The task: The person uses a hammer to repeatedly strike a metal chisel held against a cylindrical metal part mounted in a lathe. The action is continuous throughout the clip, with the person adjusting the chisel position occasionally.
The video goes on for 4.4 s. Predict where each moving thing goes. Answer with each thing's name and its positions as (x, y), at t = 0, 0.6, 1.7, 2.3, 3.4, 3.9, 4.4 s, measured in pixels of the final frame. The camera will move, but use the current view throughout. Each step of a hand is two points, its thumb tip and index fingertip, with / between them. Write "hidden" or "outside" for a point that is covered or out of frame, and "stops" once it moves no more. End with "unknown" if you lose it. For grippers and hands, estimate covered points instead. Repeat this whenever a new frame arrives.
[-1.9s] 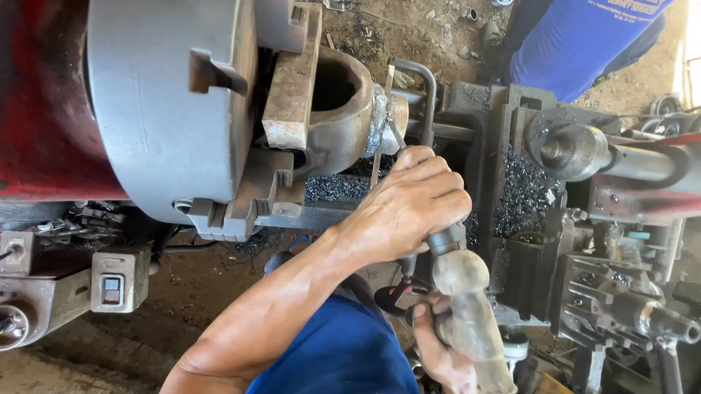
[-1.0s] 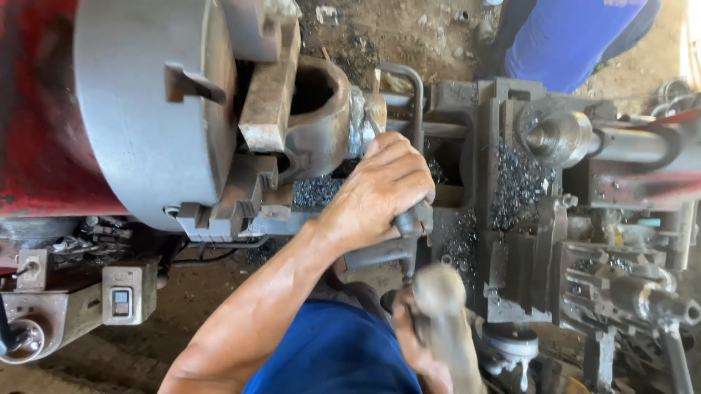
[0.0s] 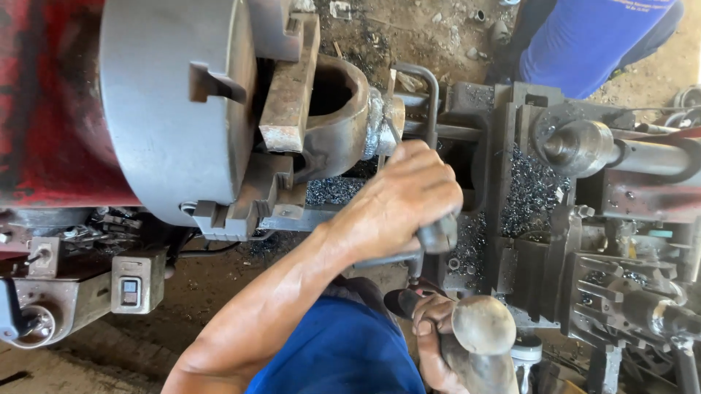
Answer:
ball-peen hammer: (484, 359) (473, 314) (508, 326) (552, 306) (609, 313) (587, 284) (595, 299)
metal chisel with thick handle: (435, 230) (440, 230) (447, 208) (466, 197) (492, 188) (491, 178) (476, 196)
left hand: (432, 212)/(438, 217) (444, 199)/(444, 212) (452, 202)/(452, 193) (450, 205)/(468, 169) (473, 199)/(479, 156) (467, 190)/(476, 151) (460, 195)/(467, 166)
right hand: (421, 329)/(426, 328) (426, 304)/(429, 317) (440, 319)/(462, 324) (472, 310)/(484, 314) (495, 334)/(527, 356) (488, 308)/(495, 337) (491, 314)/(498, 325)

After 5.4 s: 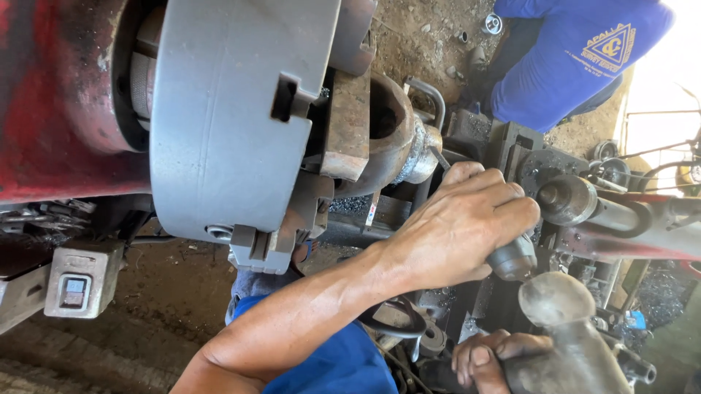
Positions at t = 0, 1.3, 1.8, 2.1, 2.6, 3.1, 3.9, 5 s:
ball-peen hammer: (572, 356) (561, 340) (605, 383) (584, 374) outside outside (514, 383) outside
metal chisel with thick handle: (508, 254) (513, 248) (506, 242) (506, 234) (516, 292) (485, 281) (482, 299) (455, 277)
left hand: (483, 261)/(514, 230) (482, 240)/(515, 225) (482, 234)/(516, 220) (477, 229)/(511, 213) (517, 283)/(527, 281) (477, 258)/(501, 261) (490, 272)/(494, 277) (458, 272)/(481, 255)
right hand: (482, 356)/(503, 368) (480, 332)/(473, 363) (494, 349)/(509, 367) (485, 352)/(500, 365) (501, 371)/(520, 383) (487, 380)/(506, 391) (458, 361)/(474, 369) (470, 371)/(480, 386)

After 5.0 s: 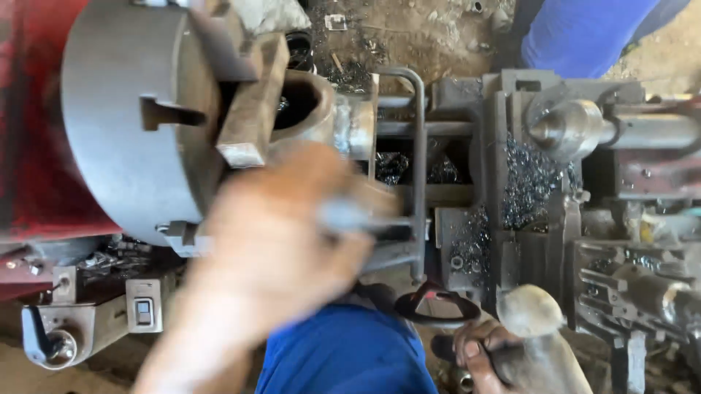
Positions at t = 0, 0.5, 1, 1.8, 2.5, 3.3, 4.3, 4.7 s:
ball-peen hammer: (537, 352) (477, 343) (471, 341) (480, 322) (511, 351) (488, 361) (485, 362) (479, 336)
metal chisel with thick handle: (342, 214) hidden hidden (237, 294) (446, 226) (428, 232) (426, 231) (435, 247)
grey lathe chuck with clamped metal part: (142, 126) (161, 144) (175, 157) (168, 131) stops
right hand: (468, 332)/(487, 349) (441, 358)/(452, 356) (435, 356)/(448, 353) (437, 337)/(452, 333) (456, 348)/(473, 350) (411, 334)/(429, 335) (405, 323)/(421, 327) (415, 326)/(427, 326)

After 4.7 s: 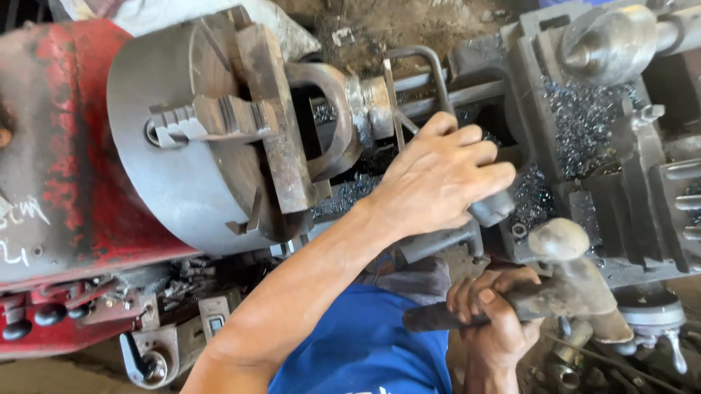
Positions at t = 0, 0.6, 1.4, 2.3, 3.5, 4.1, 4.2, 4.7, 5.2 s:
ball-peen hammer: (564, 290) (569, 317) (534, 286) (578, 322) (552, 290) (584, 292) (583, 290) (611, 291) (571, 239)
metal chisel with thick handle: (489, 205) (472, 194) (475, 192) (475, 187) (470, 188) (488, 169) (486, 167) (496, 142) (487, 156)
left hand: (474, 199)/(488, 181) (452, 194)/(473, 170) (455, 194)/(474, 173) (457, 184)/(470, 164) (452, 178)/(467, 167) (466, 143)/(487, 141) (455, 141)/(483, 140) (520, 115)/(488, 110) (505, 132)/(479, 117)
right hand: (485, 293)/(498, 291) (469, 295)/(487, 294) (451, 287)/(473, 283) (485, 302)/(505, 303) (472, 288)/(492, 286) (492, 287)/(511, 284) (492, 286)/(512, 283) (512, 283)/(532, 280) (483, 253)/(501, 248)

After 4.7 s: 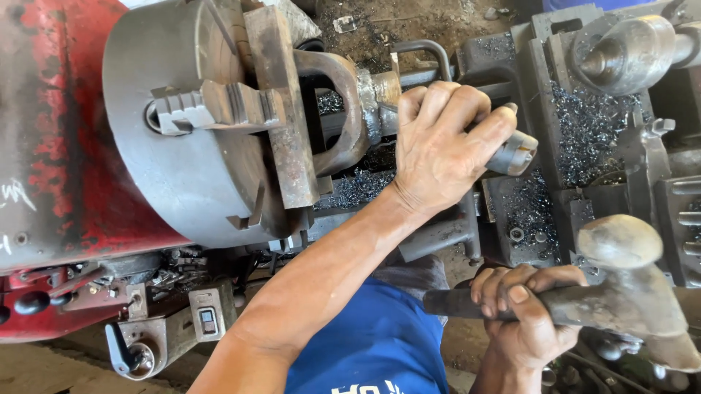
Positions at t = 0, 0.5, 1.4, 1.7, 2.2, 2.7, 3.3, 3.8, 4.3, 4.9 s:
ball-peen hammer: (613, 304) (576, 251) (571, 248) (571, 247) (556, 241) (569, 277) (579, 292) (586, 282) (614, 260) (590, 255)
metal chisel with thick handle: (508, 151) (498, 164) (492, 174) (489, 173) (490, 172) (501, 203) (498, 184) (511, 168) (505, 160) (495, 167)
left hand: (535, 125)/(503, 118) (517, 141)/(492, 124) (486, 125)/(491, 139) (476, 130)/(486, 143) (475, 127)/(483, 147) (495, 168)/(506, 168) (461, 156)/(492, 154) (466, 143)/(499, 140) (469, 149)/(496, 135) (459, 158)/(486, 144)
right hand: (515, 292)/(534, 289) (487, 261)/(505, 257) (491, 270)/(511, 265) (487, 269)/(505, 269) (478, 264)/(495, 266) (492, 289)/(509, 290) (503, 299)/(518, 299) (506, 293)/(522, 290) (513, 274)/(529, 268) (500, 278)/(516, 275)

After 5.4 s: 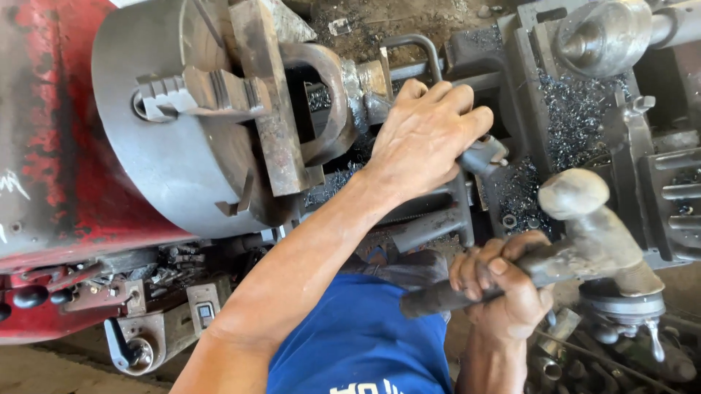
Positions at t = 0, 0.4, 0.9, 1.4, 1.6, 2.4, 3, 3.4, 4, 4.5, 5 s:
ball-peen hammer: (586, 252) (573, 231) (587, 248) (576, 269) (553, 250) (611, 266) (569, 204) (588, 226) (610, 237) (612, 220) (604, 188)
metal chisel with thick handle: (480, 154) (477, 149) (480, 152) (465, 161) (465, 159) (484, 142) (477, 139) (477, 136) (471, 139) (483, 135) (477, 131)
left hand: (446, 144)/(471, 129) (457, 139)/(465, 129) (445, 144)/(470, 130) (437, 156)/(463, 143) (431, 152)/(462, 138) (450, 143)/(476, 122) (448, 143)/(470, 125) (444, 144)/(467, 124) (438, 131)/(459, 120) (445, 137)/(469, 117) (440, 127)/(460, 116)
right hand: (494, 263)/(507, 259) (480, 249)/(495, 244) (499, 268)/(515, 263) (476, 270)/(494, 268) (470, 267)/(485, 262) (516, 275)/(531, 271) (487, 251)/(502, 245) (502, 254)/(517, 251) (504, 251)/(520, 247) (505, 233)/(524, 231) (519, 222)/(533, 219)

